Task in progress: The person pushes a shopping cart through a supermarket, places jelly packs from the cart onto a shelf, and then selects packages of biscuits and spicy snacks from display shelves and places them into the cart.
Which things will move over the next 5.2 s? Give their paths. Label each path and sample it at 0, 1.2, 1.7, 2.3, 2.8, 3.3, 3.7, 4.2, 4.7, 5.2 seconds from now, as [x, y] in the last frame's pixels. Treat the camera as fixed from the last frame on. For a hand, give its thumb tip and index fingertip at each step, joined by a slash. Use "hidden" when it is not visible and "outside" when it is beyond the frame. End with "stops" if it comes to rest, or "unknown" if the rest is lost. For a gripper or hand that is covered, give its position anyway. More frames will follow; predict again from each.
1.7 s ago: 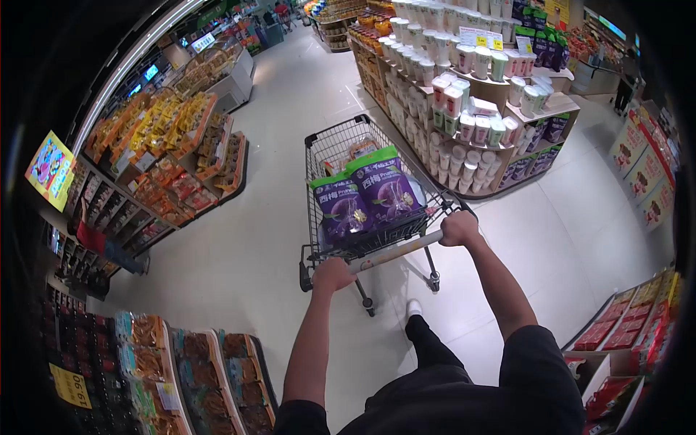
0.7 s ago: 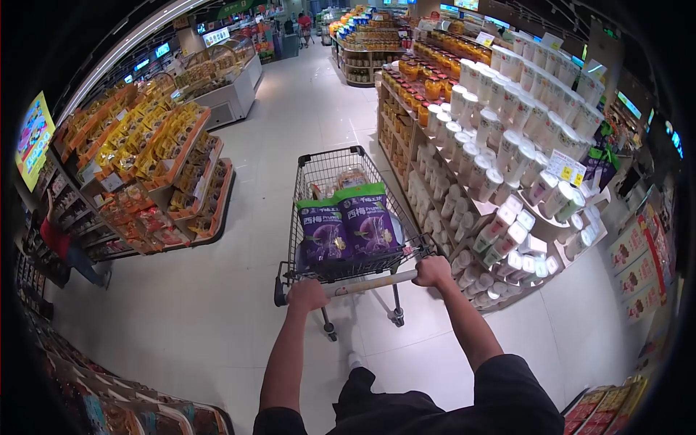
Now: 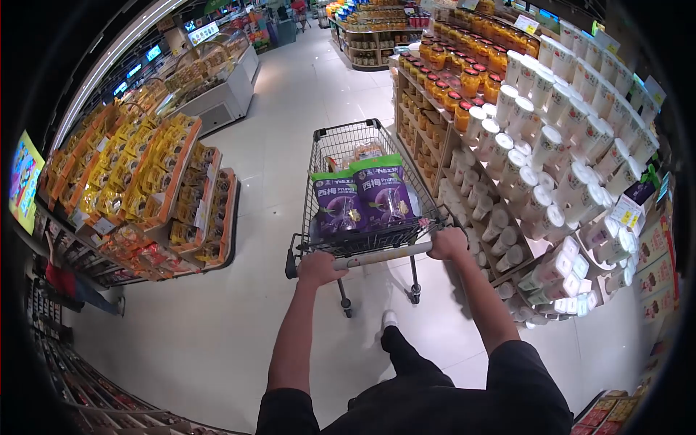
metal shopping cart: [360, 192] [315, 102] [306, 129] [301, 124] [305, 125] [301, 91] [314, 71] [317, 69] [316, 73] [309, 62]
clear pack of biscuits: [368, 152] [368, 152] [368, 152] [368, 152] [339, 138] [339, 94] [360, 86] [400, 86] [409, 85] [404, 78]
left hand: [344, 272]/[331, 268] [250, 146]/[239, 141] [247, 146]/[232, 144] [245, 125]/[230, 118] [243, 118]/[230, 113] [283, 89]/[275, 88] [339, 81]/[336, 81] [336, 77]/[335, 77] [333, 82]/[332, 83] [359, 54]/[362, 54]
right hand: [432, 251]/[440, 248] [323, 142]/[320, 138] [355, 115]/[355, 118] [337, 90]/[338, 89] [329, 95]/[337, 96] [339, 64]/[344, 65] [361, 61]/[365, 65] [386, 71]/[386, 73] [398, 77]/[399, 79] [374, 78]/[376, 82]

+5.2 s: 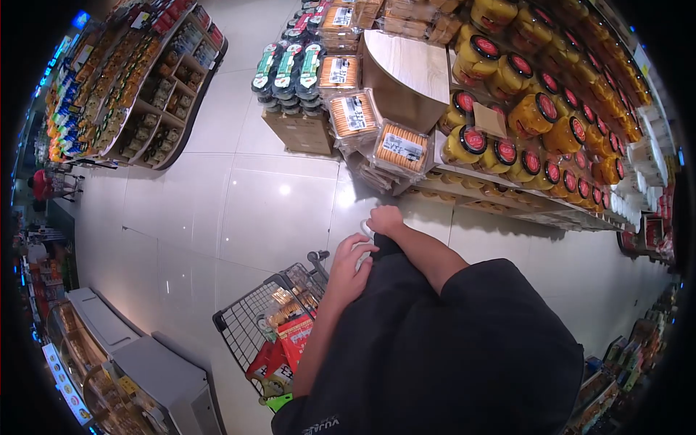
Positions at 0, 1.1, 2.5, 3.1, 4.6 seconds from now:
clear pack of biscuits: hidden [251, 332] [302, 289] [287, 325] [406, 44]
left hand: [365, 259]/[370, 248] [351, 283]/[349, 282] [292, 282]/[303, 289] [293, 345]/[292, 344] [332, 291]/[303, 291]
right hand: [371, 217]/[378, 217] [333, 243]/[338, 238] [324, 310]/[318, 308] [326, 310]/[325, 305] [418, 47]/[399, 62]

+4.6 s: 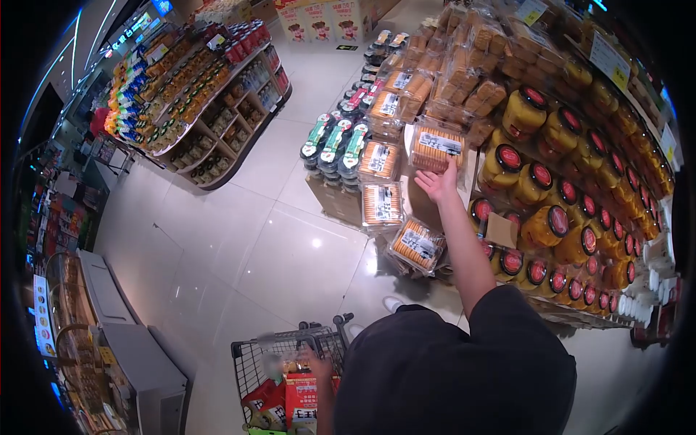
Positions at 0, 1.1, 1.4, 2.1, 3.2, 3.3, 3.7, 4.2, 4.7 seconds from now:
clear pack of biscuits: hidden [288, 369] [288, 369] [295, 360] [267, 363] [287, 359] [302, 318] [431, 138] [447, 132]
left hand: [328, 353]/[303, 346] [308, 360]/[302, 356] [296, 371]/[282, 372] [286, 362]/[283, 361] [284, 372]/[281, 369] [305, 372]/[303, 369] [296, 348]/[290, 345] [335, 336]/[315, 331] [332, 337]/[312, 333]
right hand: [448, 154]/[430, 164] [322, 362]/[313, 361] [333, 356]/[323, 355] [333, 345]/[324, 347] [302, 340]/[315, 345] [298, 344]/[309, 351] [320, 317]/[316, 293] [438, 157]/[428, 157] [448, 137]/[440, 144]

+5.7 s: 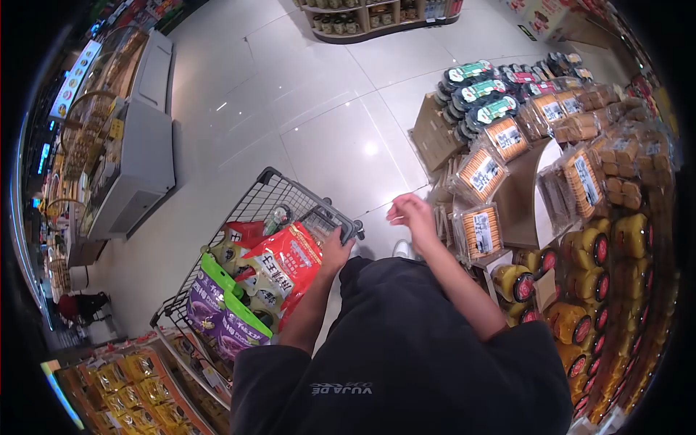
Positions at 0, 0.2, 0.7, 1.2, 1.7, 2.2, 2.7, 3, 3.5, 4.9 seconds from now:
clear pack of biscuits: hidden hidden [313, 245] [315, 247] [291, 224] [312, 217] [458, 185] [493, 157] [502, 148] [503, 149]
red spicy snack bag: [283, 264] [283, 264] [283, 264] [283, 264] [283, 264] [283, 264] [283, 264] [283, 264] [283, 264] [285, 215]
left hand: [351, 239]/[341, 227] [342, 241]/[340, 231] [295, 237]/[289, 235] [311, 251]/[307, 236] [290, 241]/[280, 222] [290, 226]/[293, 217] [353, 248]/[339, 222] [344, 261]/[334, 248] [334, 260]/[331, 260] [269, 217]/[276, 216]
right hand: [402, 203]/[396, 204] [348, 243]/[344, 241] [330, 262]/[329, 260] [327, 262]/[327, 261] [326, 257]/[323, 252] [323, 232]/[334, 211] [471, 190]/[477, 186] [507, 160]/[507, 163] [513, 155]/[512, 161] [342, 261]/[332, 247]

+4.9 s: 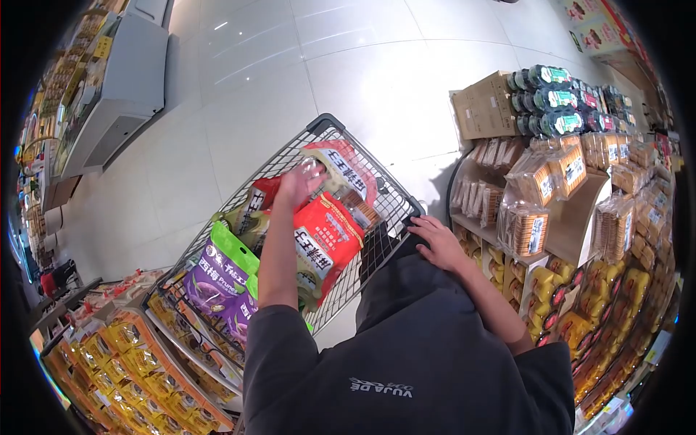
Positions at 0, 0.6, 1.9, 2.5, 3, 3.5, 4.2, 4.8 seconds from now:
metal shopping cart: [291, 239] [291, 239] [291, 239] [291, 239] [291, 239] [291, 239] [274, 242] [270, 240]
clear pack of biscuits: [362, 215] hidden [464, 226] [548, 220] stops
red spicy snack bag: [341, 171] [335, 181] [331, 192] stops
left hand: [315, 168]/[321, 167] [349, 208]/[343, 201] [434, 201]/[432, 200] [486, 281]/[480, 278] unknown
right hand: [422, 247]/[412, 229] [421, 252]/[411, 232] [490, 236]/[496, 214] [551, 234]/[543, 234] [549, 244]/[543, 239] [536, 236]/[535, 234] [434, 300]/[427, 301] [375, 363]/[369, 359]

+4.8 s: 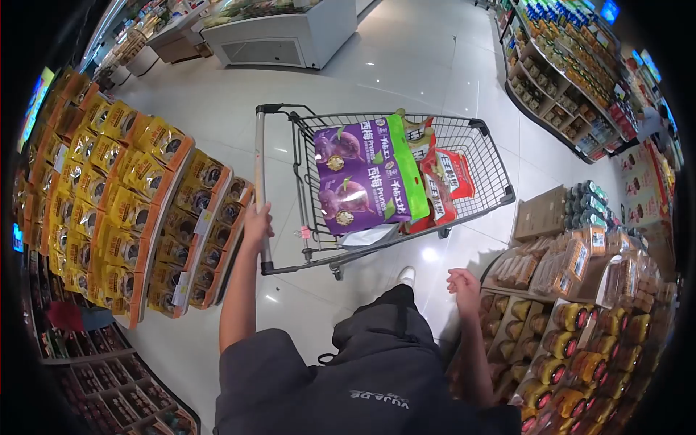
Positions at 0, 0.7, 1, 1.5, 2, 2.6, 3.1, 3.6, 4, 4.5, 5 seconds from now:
metal shopping cart: [381, 179] [392, 178] [411, 178] [404, 196] [414, 195] [425, 212] [396, 232] [362, 282] [349, 333] [317, 391] [292, 428]
left hand: [269, 204]/[267, 208] [297, 231]/[294, 231] [259, 225]/[261, 223] [275, 151]/[278, 145] [297, 135]/[309, 115] [335, 118]/[349, 112] [351, 110]/[362, 113] [380, 154]/[386, 165] [396, 221]/[401, 232] [385, 338]/[390, 340] [363, 417]/[363, 417]
right hand: [455, 276]/[449, 273] [344, 283]/[363, 270] [347, 279]/[389, 259] [324, 292]/[350, 285] [325, 280]/[349, 277] [302, 249]/[324, 256] [260, 208]/[272, 224] [236, 217]/[241, 233] [230, 250]/[233, 267] [228, 309]/[227, 324] [224, 355]/[220, 363]

